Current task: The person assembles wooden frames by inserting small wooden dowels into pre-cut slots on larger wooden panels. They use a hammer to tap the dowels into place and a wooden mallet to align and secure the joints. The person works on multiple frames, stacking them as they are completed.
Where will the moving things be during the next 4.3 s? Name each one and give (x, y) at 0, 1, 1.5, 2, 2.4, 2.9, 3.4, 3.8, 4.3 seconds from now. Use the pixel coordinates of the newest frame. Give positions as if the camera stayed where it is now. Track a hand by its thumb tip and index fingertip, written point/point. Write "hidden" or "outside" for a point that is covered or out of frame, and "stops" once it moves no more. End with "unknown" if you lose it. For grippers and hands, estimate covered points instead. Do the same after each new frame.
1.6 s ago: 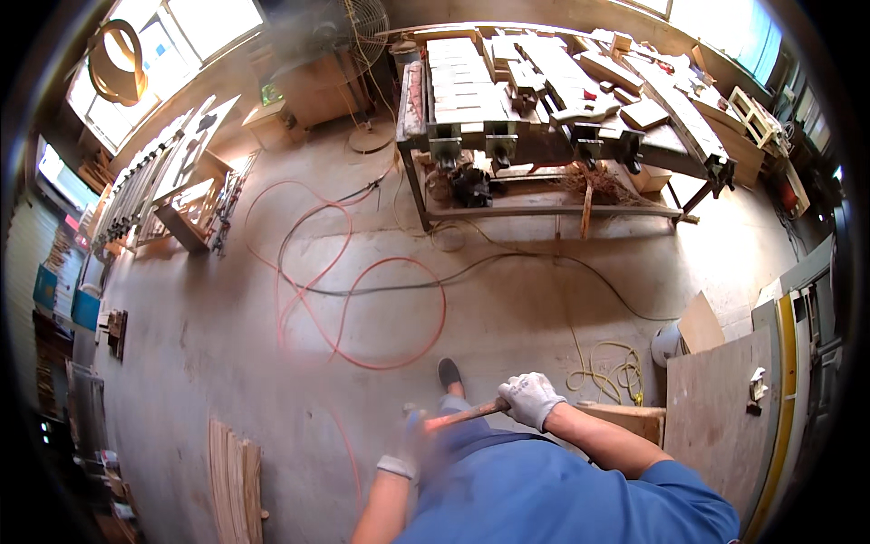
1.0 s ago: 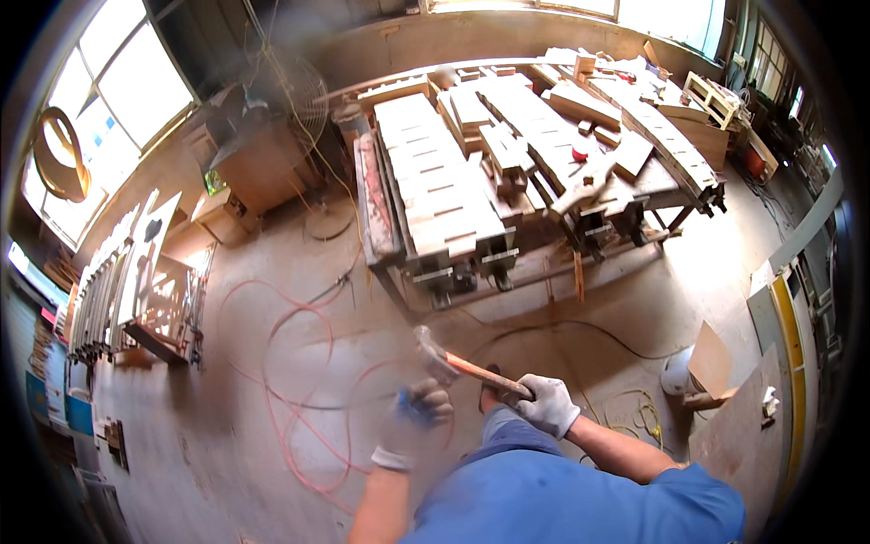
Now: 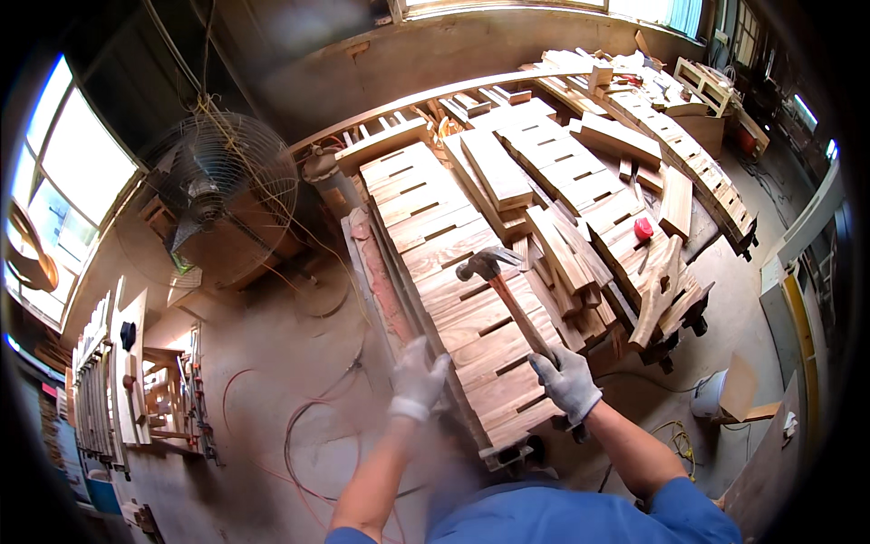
claw hammer with orange wooden handle: (514, 307) (435, 248) (441, 256) (443, 272) (443, 271) (443, 271) (444, 271) (450, 267) (505, 249)
left hand: (445, 357)/(421, 336) (469, 322)/(444, 289) (470, 322)/(446, 289) (465, 323)/(447, 292) (465, 322)/(448, 292) (463, 321)/(448, 292) (465, 322)/(449, 292) (470, 324)/(449, 291) unknown
right hand: (533, 357)/(539, 370) (456, 278)/(472, 277) (459, 287)/(475, 287) (460, 301)/(477, 299) (460, 300)/(477, 300) unknown

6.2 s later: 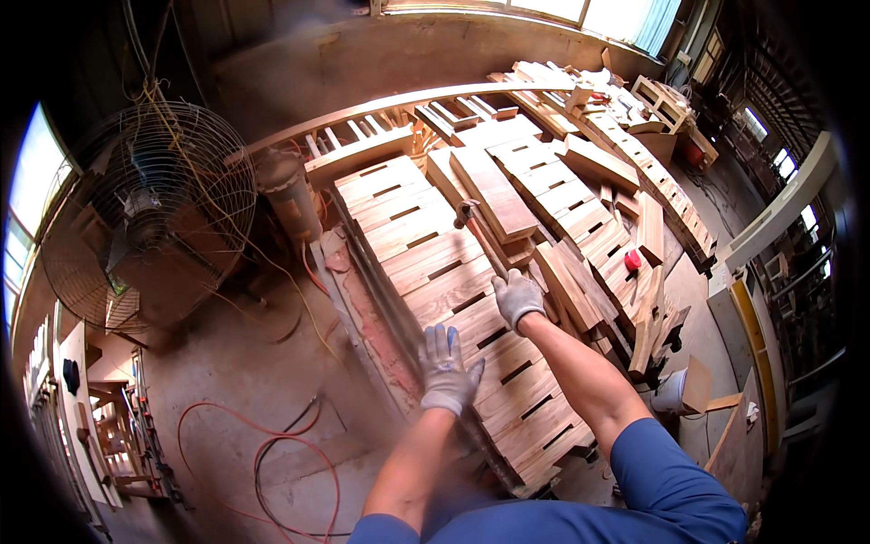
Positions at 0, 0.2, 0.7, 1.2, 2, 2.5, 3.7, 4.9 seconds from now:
claw hammer with orange wooden handle: (485, 246) (478, 246) (453, 253) (427, 264) (429, 268) (549, 362) (550, 326) (539, 341)
left hand: (482, 361)/(451, 330) (482, 362)/(450, 329) (482, 362)/(451, 329) (482, 363)/(452, 329) (480, 361)/(451, 327) (479, 361)/(447, 328) (489, 388)/(459, 347) (511, 416)/(485, 379)
right hand: (495, 279)/(510, 283) (486, 272)/(501, 278) (472, 285)/(485, 286) (447, 296)/(461, 298) (449, 300)/(463, 301) (557, 402)/(565, 410) (557, 362)/(566, 363) (547, 375)/(558, 373)

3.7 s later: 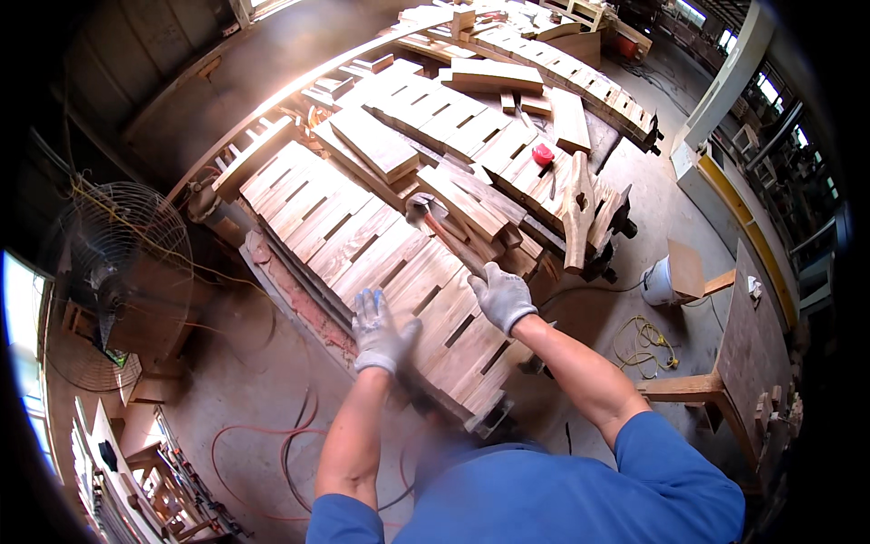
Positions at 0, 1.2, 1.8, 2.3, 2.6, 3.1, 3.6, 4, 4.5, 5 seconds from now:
claw hammer with orange wooden handle: (453, 245) (446, 265) (427, 307) (426, 317) (437, 317) (476, 304) (490, 347) (465, 361) (476, 358) (513, 376)
left hand: (417, 323)/(376, 292) (447, 346)/(410, 316) stops
right hand: (471, 278)/(487, 277) (468, 294)/(485, 290) (458, 337)/(473, 330) (458, 344)/(472, 339) (467, 347)/(481, 342) (495, 341)/(510, 337) (510, 380)/(524, 377) (497, 387)/(517, 385) (504, 390)/(522, 387) (533, 406)/(550, 405)

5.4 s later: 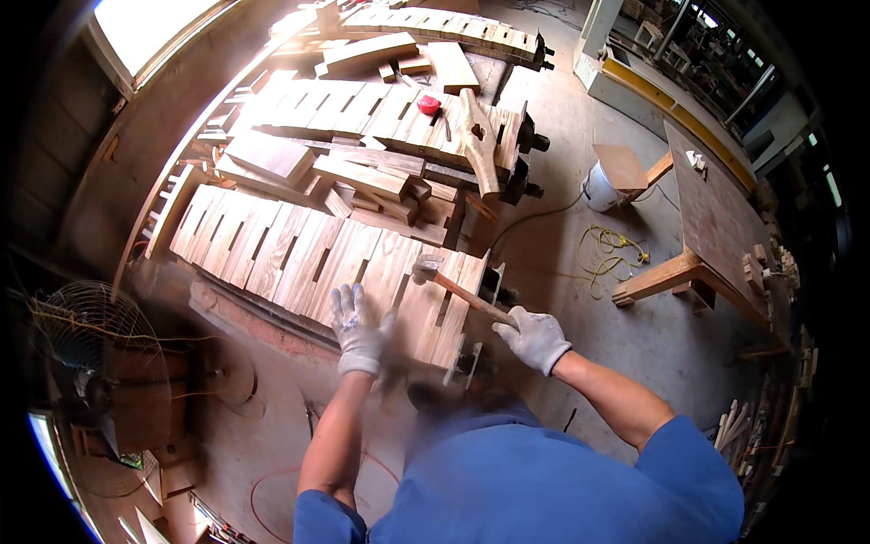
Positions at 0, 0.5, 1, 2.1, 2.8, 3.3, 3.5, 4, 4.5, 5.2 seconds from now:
claw hammer with orange wooden handle: (466, 295) (405, 248) (382, 240) (349, 236) (371, 244) stops
tapered wooden wrench with center hole: (477, 135) (477, 135) (477, 135) (477, 135) (482, 139) (470, 138) (474, 129) (554, 292) (526, 318) (517, 312)
left hand: (392, 314)/(356, 287) (389, 272)/(344, 258) (390, 275)/(345, 261) (391, 275)/(346, 261) (383, 279)/(341, 259) (369, 282)/(331, 263) (370, 281)/(331, 262) (375, 272)/(334, 258) (383, 268)/(337, 255) (375, 272)/(335, 256)
right hand: (498, 328)/(516, 327) (441, 284)/(458, 281) (419, 272)/(434, 265) (387, 262)/(401, 254) (480, 201)/(494, 193) (464, 186)/(475, 191) (488, 170)/(482, 181) (528, 325)/(528, 333) (506, 345)/(502, 353) (503, 317)/(495, 331)

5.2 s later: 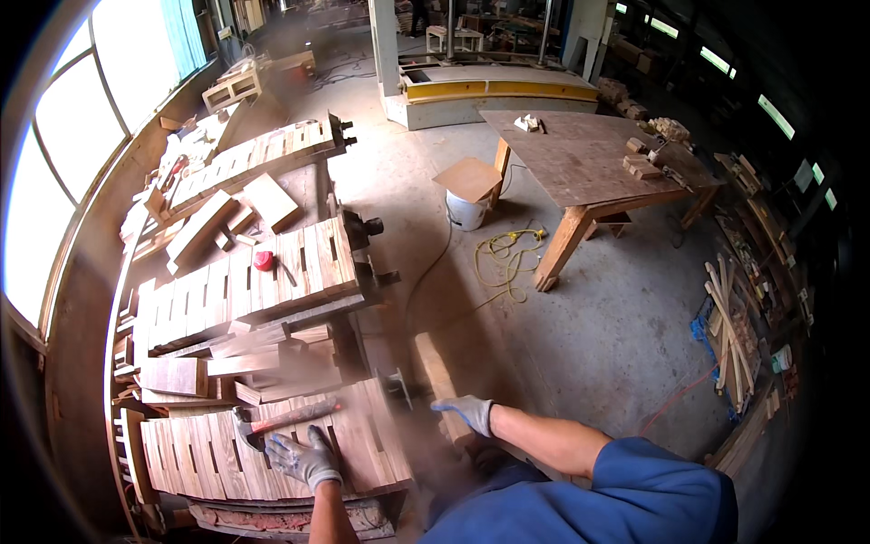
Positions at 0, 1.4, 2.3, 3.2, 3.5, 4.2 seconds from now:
tapered wooden wrench with center hole: (443, 389) (430, 398) (429, 397) (416, 396) (408, 394) (411, 382)
left hand: (311, 430)/(273, 436) (383, 426)/(347, 407) (399, 413)/(375, 387) (395, 393)/(370, 375) (395, 381)/(378, 364) (390, 375)/(384, 368)
right hand: (433, 404)/(436, 416) (434, 450)/(445, 413) (421, 427)/(418, 426) (379, 355)/(389, 352) (372, 357)/(387, 353) (369, 336)/(382, 328)

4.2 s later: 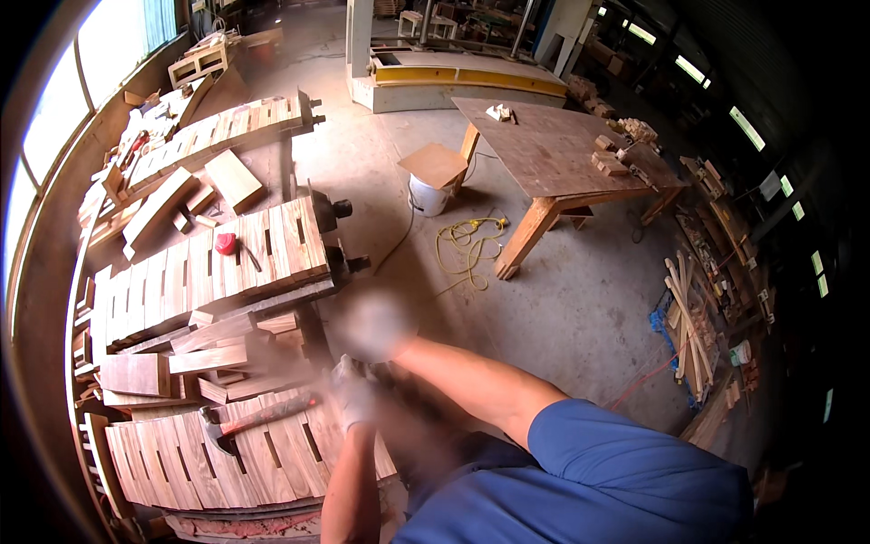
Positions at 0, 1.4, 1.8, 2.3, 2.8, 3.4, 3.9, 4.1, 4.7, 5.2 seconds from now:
tapered wooden wrench with center hole: (386, 371) (388, 350) (396, 348) (394, 347) (387, 349) (389, 358) (386, 358) (383, 364) (396, 365) (382, 366)
right hand: (341, 323)/(353, 314) (337, 307)/(357, 299) (339, 303)/(360, 297) (338, 302)/(357, 296) (334, 303)/(351, 297) (352, 319)/(375, 297) (387, 383)/(391, 382) (405, 419)/(405, 407) (422, 430)/(417, 421) (412, 431)/(408, 415)

